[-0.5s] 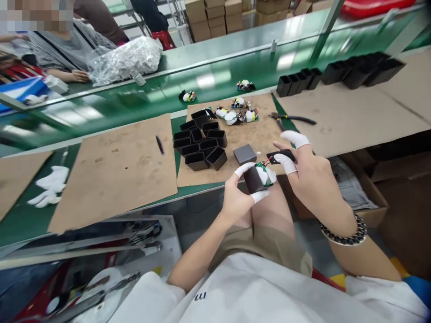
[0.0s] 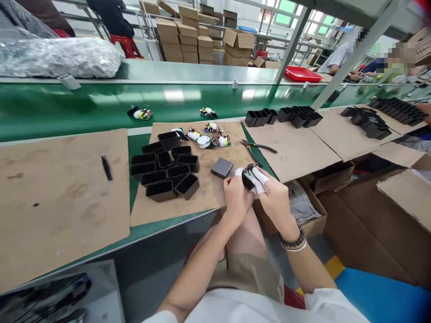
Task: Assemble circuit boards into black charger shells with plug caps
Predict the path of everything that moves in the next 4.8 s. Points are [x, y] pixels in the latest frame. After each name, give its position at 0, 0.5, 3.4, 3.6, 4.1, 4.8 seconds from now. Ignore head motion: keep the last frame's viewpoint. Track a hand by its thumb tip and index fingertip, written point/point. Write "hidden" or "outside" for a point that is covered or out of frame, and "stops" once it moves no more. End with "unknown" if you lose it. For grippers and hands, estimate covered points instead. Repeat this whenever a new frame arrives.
black charger shell: [248, 179] [256, 172] [262, 179] [259, 180] [252, 175] [250, 181]
circuit board with plug cap: [208, 113] [208, 113] [130, 117] [131, 113] [163, 128] [163, 128]
left hand: [247, 187]/[246, 170] [233, 208]/[229, 190] [134, 110]/[129, 107] [134, 118]/[116, 96] [192, 192]/[204, 165] [256, 191]/[248, 166]
right hand: [258, 181]/[248, 168] [253, 181]/[253, 173] [254, 178]/[266, 171] [254, 175]/[265, 172] [254, 177]/[253, 172] [252, 183]/[247, 177]

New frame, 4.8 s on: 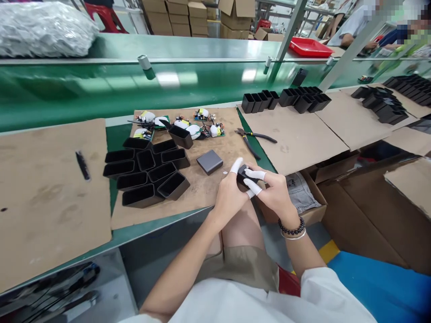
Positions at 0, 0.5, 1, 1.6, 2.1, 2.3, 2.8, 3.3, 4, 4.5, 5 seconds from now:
black charger shell: [245, 177] [249, 178] [246, 178] [253, 171] [248, 187] [247, 190] [240, 185] [235, 183] [236, 181] [246, 171] [246, 175]
left hand: [252, 187]/[244, 159] [248, 188]/[246, 161] [244, 184]/[243, 163] [230, 181]/[227, 164] [255, 204]/[243, 171] [256, 206]/[240, 175] [238, 200]/[236, 170] [231, 179]/[237, 167] [226, 180]/[236, 167] [218, 183]/[221, 169] [222, 183]/[226, 173]
right hand: [248, 180]/[242, 173] [249, 184]/[246, 170] [244, 184]/[240, 175] [252, 175]/[253, 167] [254, 177]/[248, 177] [255, 186]/[248, 183] [249, 192]/[252, 185] [234, 189]/[228, 179] [233, 182]/[228, 177] [243, 173]/[244, 168] [243, 174]/[244, 171]

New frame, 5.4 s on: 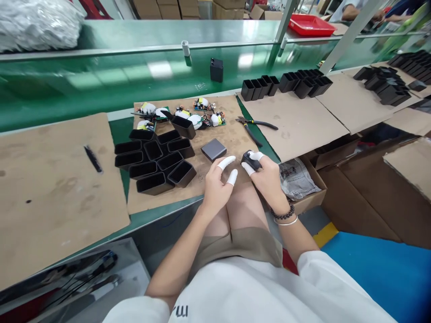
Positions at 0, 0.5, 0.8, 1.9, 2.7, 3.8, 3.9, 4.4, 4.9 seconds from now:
black charger shell: [251, 161] [244, 180] [246, 188] [254, 161] [251, 171] [231, 190] [234, 190] [223, 251] [222, 267]
circuit board with plug cap: hidden hidden hidden hidden hidden [241, 189] [245, 186] [232, 244] [233, 258]
left hand: [234, 170]/[235, 157] [260, 202]/[254, 158] [252, 197]/[254, 169] [237, 179]/[229, 154] [253, 184]/[244, 155] [247, 200]/[242, 173] [236, 198]/[243, 178] [215, 263]/[223, 245] [217, 280]/[224, 256]
right hand: [244, 163]/[245, 159] [251, 173]/[254, 169] [243, 185]/[254, 174] [246, 157]/[256, 154] [254, 167]/[254, 159] [244, 186]/[237, 179] [246, 188]/[245, 187] [229, 249]/[233, 244] [232, 263]/[232, 259]

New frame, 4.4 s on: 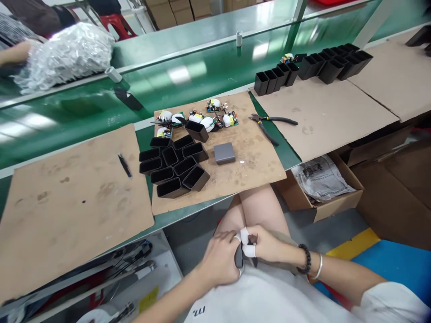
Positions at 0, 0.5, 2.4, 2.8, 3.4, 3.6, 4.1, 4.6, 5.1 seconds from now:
black charger shell: [239, 257] [239, 273] [243, 106] stops
circuit board with plug cap: [248, 251] [249, 266] hidden hidden hidden hidden hidden hidden hidden
dark grey charger shell: [224, 153] [224, 153] hidden [251, 169] [239, 155] [232, 167] [211, 309] hidden outside
circuit board with plug cap: [288, 58] [288, 58] [288, 58] [257, 52] [213, 43] [279, 134] hidden hidden hidden
left hand: [231, 267]/[239, 249] [234, 284]/[241, 260] [238, 163]/[236, 146] [252, 177]/[246, 158] [252, 167]/[233, 139] [249, 190]/[223, 148] outside unknown
right hand: [244, 257]/[249, 251] [248, 270]/[248, 267] [240, 90]/[244, 84] [210, 69]/[213, 61] [227, 72]/[223, 67] [283, 126]/[268, 123] outside/[306, 268] unknown

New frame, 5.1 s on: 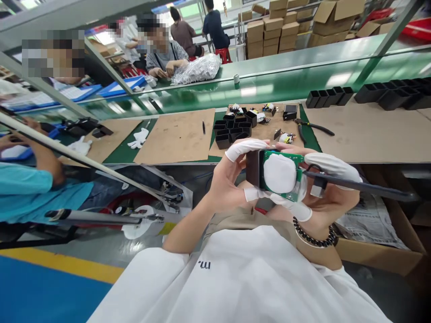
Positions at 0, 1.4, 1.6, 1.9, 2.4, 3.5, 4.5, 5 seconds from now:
dark grey charger shell: [255, 169] [273, 150] [268, 150] [265, 144] [253, 128] [239, 104] [228, 115] [225, 104]
circuit board with plug cap: [281, 174] hidden [287, 138] [266, 148] [263, 149] hidden hidden hidden
left hand: [273, 212]/[267, 149] [292, 162]/[285, 131] [288, 166]/[278, 130] [271, 170]/[258, 145] [266, 168]/[263, 147] [250, 160]/[248, 140] [250, 150]/[242, 133] [250, 153]/[246, 140]

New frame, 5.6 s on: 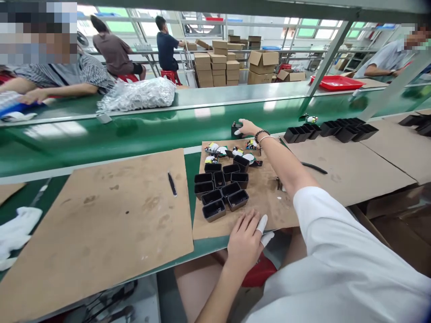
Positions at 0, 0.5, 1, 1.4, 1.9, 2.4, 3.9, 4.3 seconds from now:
dark grey charger shell: [236, 130] [208, 149] stops
circuit board with plug cap: [249, 159] [251, 161] [255, 183] [255, 183] [285, 197] [302, 210] [305, 228] [301, 229]
black charger shell: [237, 199] [237, 199] [237, 199] [237, 199] [242, 202] [259, 198] [273, 216] [272, 218]
left hand: [267, 232]/[267, 218] [269, 231]/[265, 217] [267, 231]/[265, 218] [266, 233]/[267, 220] [245, 207]/[242, 212] [261, 211]/[247, 183] [275, 228]/[280, 200] [273, 229]/[281, 201]
right hand: [236, 135]/[237, 123] [255, 166]/[246, 160] [264, 147]/[262, 141] [257, 185]/[254, 181] [285, 199]/[277, 189] [298, 217]/[291, 204] [288, 233]/[295, 211] [287, 232]/[292, 213]

